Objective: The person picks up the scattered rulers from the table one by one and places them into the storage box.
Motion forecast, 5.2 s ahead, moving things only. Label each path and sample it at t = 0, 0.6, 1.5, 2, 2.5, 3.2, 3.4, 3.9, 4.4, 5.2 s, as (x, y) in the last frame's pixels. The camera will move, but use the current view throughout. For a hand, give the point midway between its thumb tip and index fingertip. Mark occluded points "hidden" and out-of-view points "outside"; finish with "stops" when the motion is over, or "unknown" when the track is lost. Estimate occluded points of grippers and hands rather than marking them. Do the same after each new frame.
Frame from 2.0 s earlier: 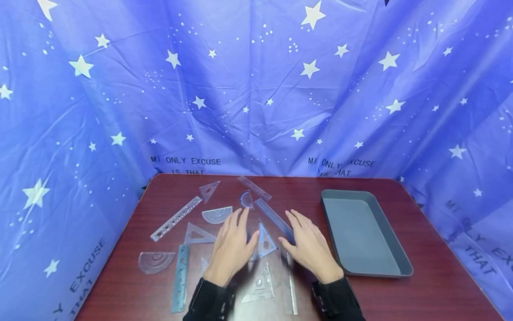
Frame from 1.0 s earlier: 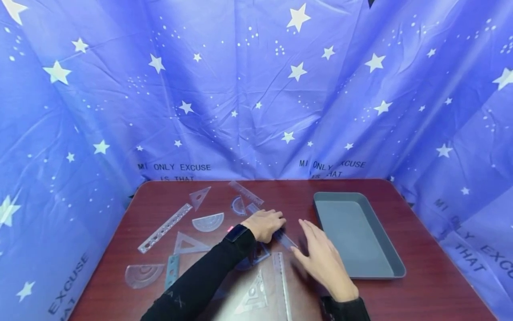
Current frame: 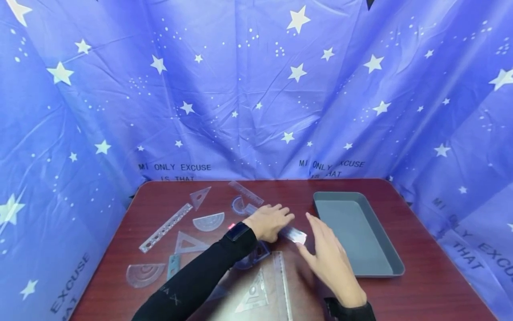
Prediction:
long pale blue transparent ruler: (279, 228) (274, 221) (286, 233) (321, 204) (346, 212) (353, 229) stops
left hand: (288, 228) (283, 212) (286, 219) (277, 224) (274, 228) (264, 242) (268, 251) (289, 263) (290, 270) (304, 279)
right hand: (307, 230) (294, 226) (291, 231) (328, 203) (353, 208) (362, 222) (362, 223) (364, 212) (344, 218) (329, 224)

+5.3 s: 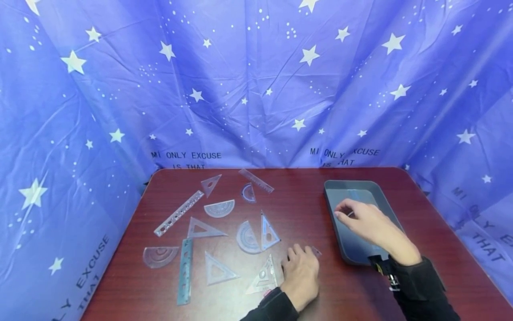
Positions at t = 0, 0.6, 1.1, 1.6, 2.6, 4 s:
clear straight ruler: (301, 269) (290, 245) (282, 227) (286, 231) (347, 196) (357, 215)
left hand: (314, 267) (299, 239) (289, 219) (291, 222) (258, 223) (248, 229)
right hand: (339, 215) (325, 214) (295, 223) (293, 228) (353, 185) (363, 197)

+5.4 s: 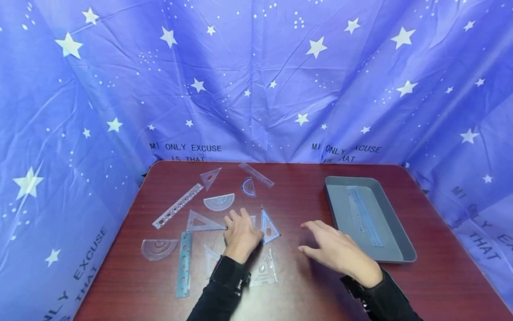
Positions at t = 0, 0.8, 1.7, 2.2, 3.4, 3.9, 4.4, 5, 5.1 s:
pale blue transparent protractor: (250, 227) (277, 226) (308, 225) (347, 204) (349, 218) stops
left hand: (257, 224) (285, 225) (272, 224) (263, 244) (265, 250) (267, 260) (269, 267) (274, 271) (274, 270)
right hand: (304, 240) (281, 221) (312, 214) (352, 193) (348, 210) (338, 202) (310, 224) (299, 241) (299, 242)

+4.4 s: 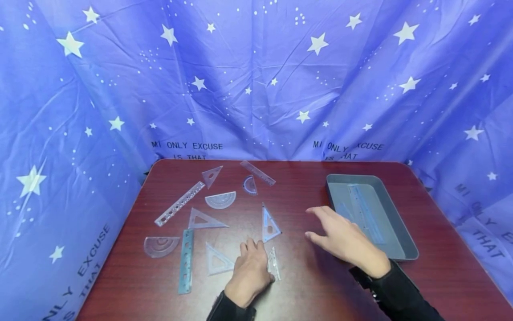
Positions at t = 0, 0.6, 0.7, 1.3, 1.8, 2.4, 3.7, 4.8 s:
clear stencil set square: (269, 267) (270, 264) (270, 264) (290, 254) (295, 253) (300, 253) (301, 252) (295, 232)
left hand: (270, 265) (276, 268) (275, 268) (282, 259) (299, 255) (302, 246) (310, 256) (302, 234)
right hand: (311, 222) (300, 239) (300, 240) (302, 238) (311, 233) (312, 234) (319, 235) (302, 223)

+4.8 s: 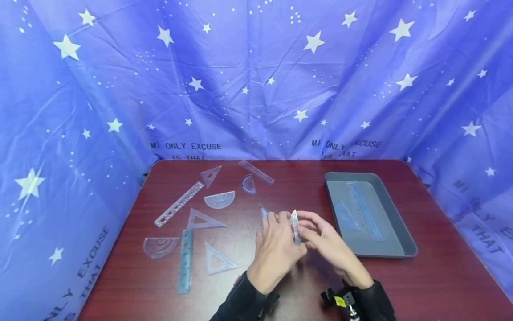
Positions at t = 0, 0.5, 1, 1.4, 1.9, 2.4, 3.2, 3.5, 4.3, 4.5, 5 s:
clear stencil set square: (293, 230) (292, 229) (312, 224) (340, 197) (343, 195) (339, 193) stops
left hand: (300, 233) (298, 231) (297, 225) (273, 221) (267, 223) (268, 225) (281, 224) (283, 225) (279, 223) (280, 227) (273, 223)
right hand: (301, 221) (295, 225) (317, 215) (343, 185) (348, 184) (344, 189) (345, 198) (337, 216) (335, 221) stops

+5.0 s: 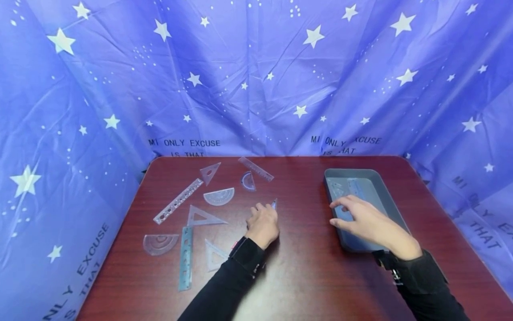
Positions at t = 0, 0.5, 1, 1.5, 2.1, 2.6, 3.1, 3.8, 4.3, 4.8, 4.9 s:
blue-tinted narrow set square: (271, 215) (273, 217) (284, 208) (296, 212) (316, 204) (349, 178) (358, 192) (358, 193) (358, 195) (358, 195) hidden
clear isosceles set square: (216, 256) (216, 256) (216, 256) (216, 256) (216, 256) (216, 256) (216, 255) (218, 253) (219, 248) (225, 254) (226, 253)
left hand: (273, 220) (276, 222) (290, 214) (298, 217) (299, 210) (274, 214) (247, 233) (226, 255) (229, 251) (228, 259) (228, 258)
right hand: (334, 217) (332, 217) (312, 211) (295, 216) (320, 202) (357, 175) (366, 188) (369, 192) (367, 182) (348, 183) (340, 186)

